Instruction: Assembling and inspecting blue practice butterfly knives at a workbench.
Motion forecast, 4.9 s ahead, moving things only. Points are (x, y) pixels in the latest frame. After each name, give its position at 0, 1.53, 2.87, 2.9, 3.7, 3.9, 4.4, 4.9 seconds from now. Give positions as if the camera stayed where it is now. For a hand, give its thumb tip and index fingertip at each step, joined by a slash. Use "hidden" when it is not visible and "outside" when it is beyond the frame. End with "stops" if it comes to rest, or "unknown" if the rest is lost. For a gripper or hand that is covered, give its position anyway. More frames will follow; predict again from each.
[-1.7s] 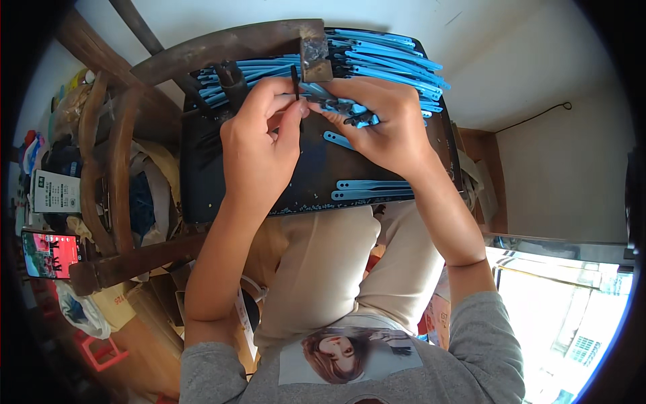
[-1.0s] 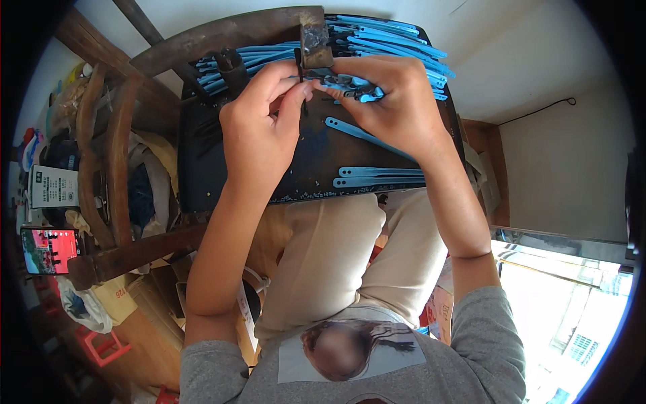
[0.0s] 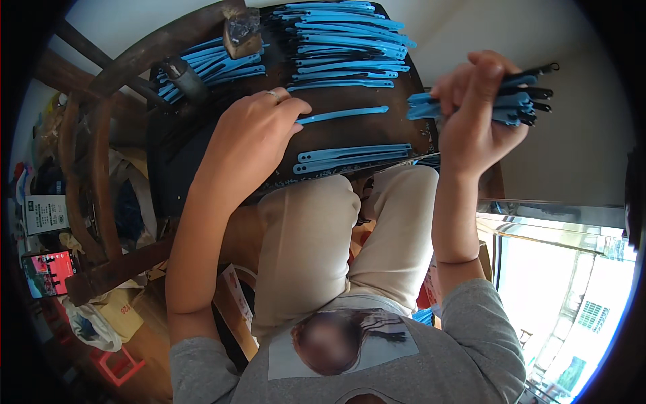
bundle of blue and black plastic strips: (505, 105) (425, 150) (303, 83) (303, 84) (306, 99) (319, 101) (341, 93) (316, 79)
blue plastic handle strip: (343, 113) (376, 145) (266, 65) (266, 66) (263, 78) (276, 75) hidden hidden
left hand: (297, 123)/(302, 110) (203, 141)/(213, 118) (245, 78)/(248, 65) (245, 78)/(248, 65) (258, 101)/(256, 88) (269, 129)/(267, 116) (60, 283)/(45, 300) (51, 285)/(51, 274)
right hand: (489, 61)/(465, 56) (360, 146)/(359, 113) (310, 99)/(274, 57) (310, 99)/(274, 57) (298, 106)/(268, 67) (288, 99)/(284, 80) (298, 83)/(299, 67) (293, 79)/(293, 64)

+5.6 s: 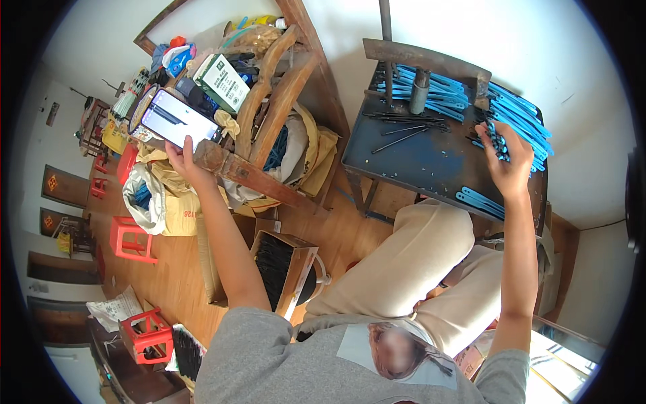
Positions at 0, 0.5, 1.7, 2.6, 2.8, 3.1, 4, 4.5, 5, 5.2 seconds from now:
bundle of blue and black plastic strips: (498, 143) (495, 151) (497, 152) (525, 164) (521, 184) (512, 203) (514, 201) (562, 208) (539, 237) (524, 238)
blue plastic handle strip: (485, 200) (485, 200) (485, 200) (485, 200) (485, 200) (485, 200) (486, 187) (495, 178) (519, 201) (522, 217)
thin black plastic rod: (398, 140) (398, 140) (398, 140) (398, 140) (398, 140) (415, 134) (435, 148) (448, 157) (449, 176) (457, 188)
left hand: (187, 138)/(174, 131) (172, 143)/(174, 134) (185, 140)/(176, 135) (300, 141)/(300, 130) (388, 143)/(395, 129) (405, 143)/(412, 129) (465, 181)/(462, 161) (451, 172)/(444, 167) (468, 193)/(465, 198) (473, 208)/(468, 213)
right hand: (483, 133)/(489, 124) (478, 141)/(485, 133) (479, 140)/(486, 135) (497, 156)/(508, 146) (504, 185)/(514, 172) (504, 212)/(510, 198) (504, 210)/(513, 203) (544, 188)/(546, 185) (559, 235)/(560, 194) (547, 234)/(540, 202)

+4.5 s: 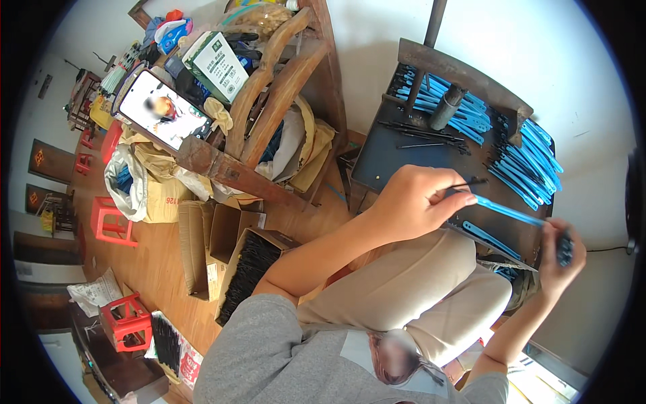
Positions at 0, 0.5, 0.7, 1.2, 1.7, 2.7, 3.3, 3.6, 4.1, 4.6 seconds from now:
bundle of blue and black plastic strips: (563, 248) (540, 276) (526, 275) (531, 278) (557, 274) (514, 178) (518, 191) (523, 204) (544, 195) (538, 189)
blue plastic handle strip: (508, 211) (529, 241) (529, 256) (536, 268) (545, 237) (492, 151) (498, 165) hidden hidden hidden
thin black plastic rod: (466, 184) (465, 205) (470, 218) (472, 207) (452, 133) (479, 140) hidden hidden hidden hidden
left hand: (469, 202)/(462, 195) (483, 229)/(478, 231) (485, 243)/(478, 245) (456, 212)/(460, 217) (458, 144)/(459, 133) (480, 145)/(483, 138) (485, 168)/(488, 163) (475, 211)/(491, 195) outside outside
right hand: (550, 225)/(553, 223) (559, 279)/(565, 237) (549, 276)/(547, 243) (566, 275)/(556, 250) (526, 253)/(537, 235) (503, 175)/(506, 151) (493, 176)/(505, 161) (501, 180)/(510, 178) (530, 164)/(529, 177) (526, 162)/(529, 176)

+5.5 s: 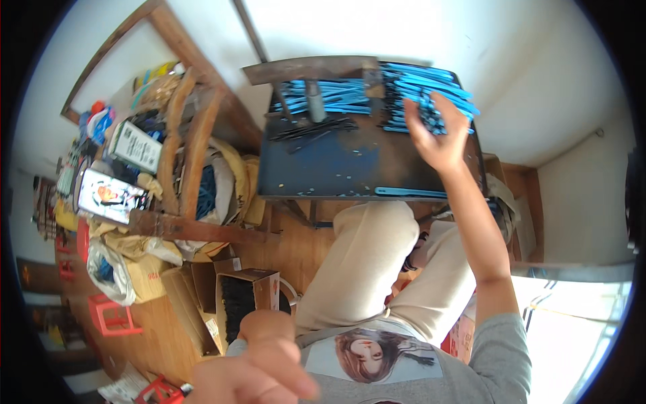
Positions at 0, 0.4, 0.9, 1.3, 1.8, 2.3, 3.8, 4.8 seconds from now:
bundle of blue and black plastic strips: (431, 116) (419, 118) (414, 138) (437, 178) (435, 185) (429, 183) (460, 170) (440, 173)
blue plastic handle strip: (413, 192) (413, 192) (413, 192) (413, 192) (413, 192) (413, 192) (429, 150) (417, 156)
thin black plastic rod: hidden hidden hidden hidden hidden hidden (390, 189) (346, 128)
left hand: outside (306, 193)/(318, 191) (315, 130)/(318, 120) (309, 131)/(315, 122) (306, 128)/(312, 116) (383, 176)/(377, 165) (393, 183)/(386, 172) (343, 137)/(340, 129)
right hand: (409, 99)/(423, 103) (394, 111)/(405, 107) (394, 145)/(402, 124) (436, 190)/(434, 175) (440, 197)/(438, 182) (436, 191)/(434, 179) (467, 123)/(453, 118) (424, 174)/(408, 141)

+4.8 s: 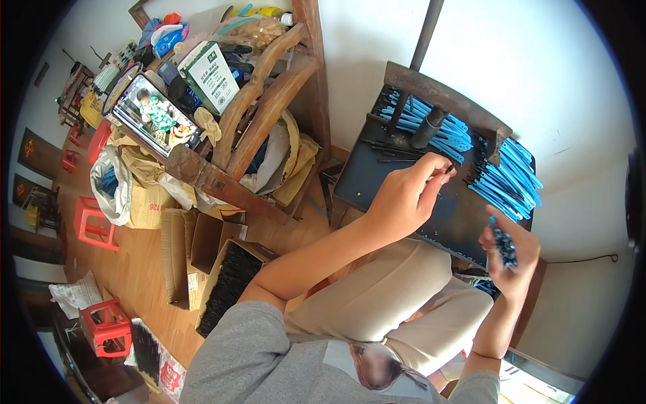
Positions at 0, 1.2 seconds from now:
bundle of blue and black plastic strips: (505, 248) (486, 185)
blue plastic handle strip: (494, 225) (467, 160)
thin black plastic rod: (448, 170) (465, 155)
left hand: (441, 177)/(442, 168) (459, 163)/(461, 158)
right hand: (490, 242)/(494, 210) (470, 177)/(477, 166)

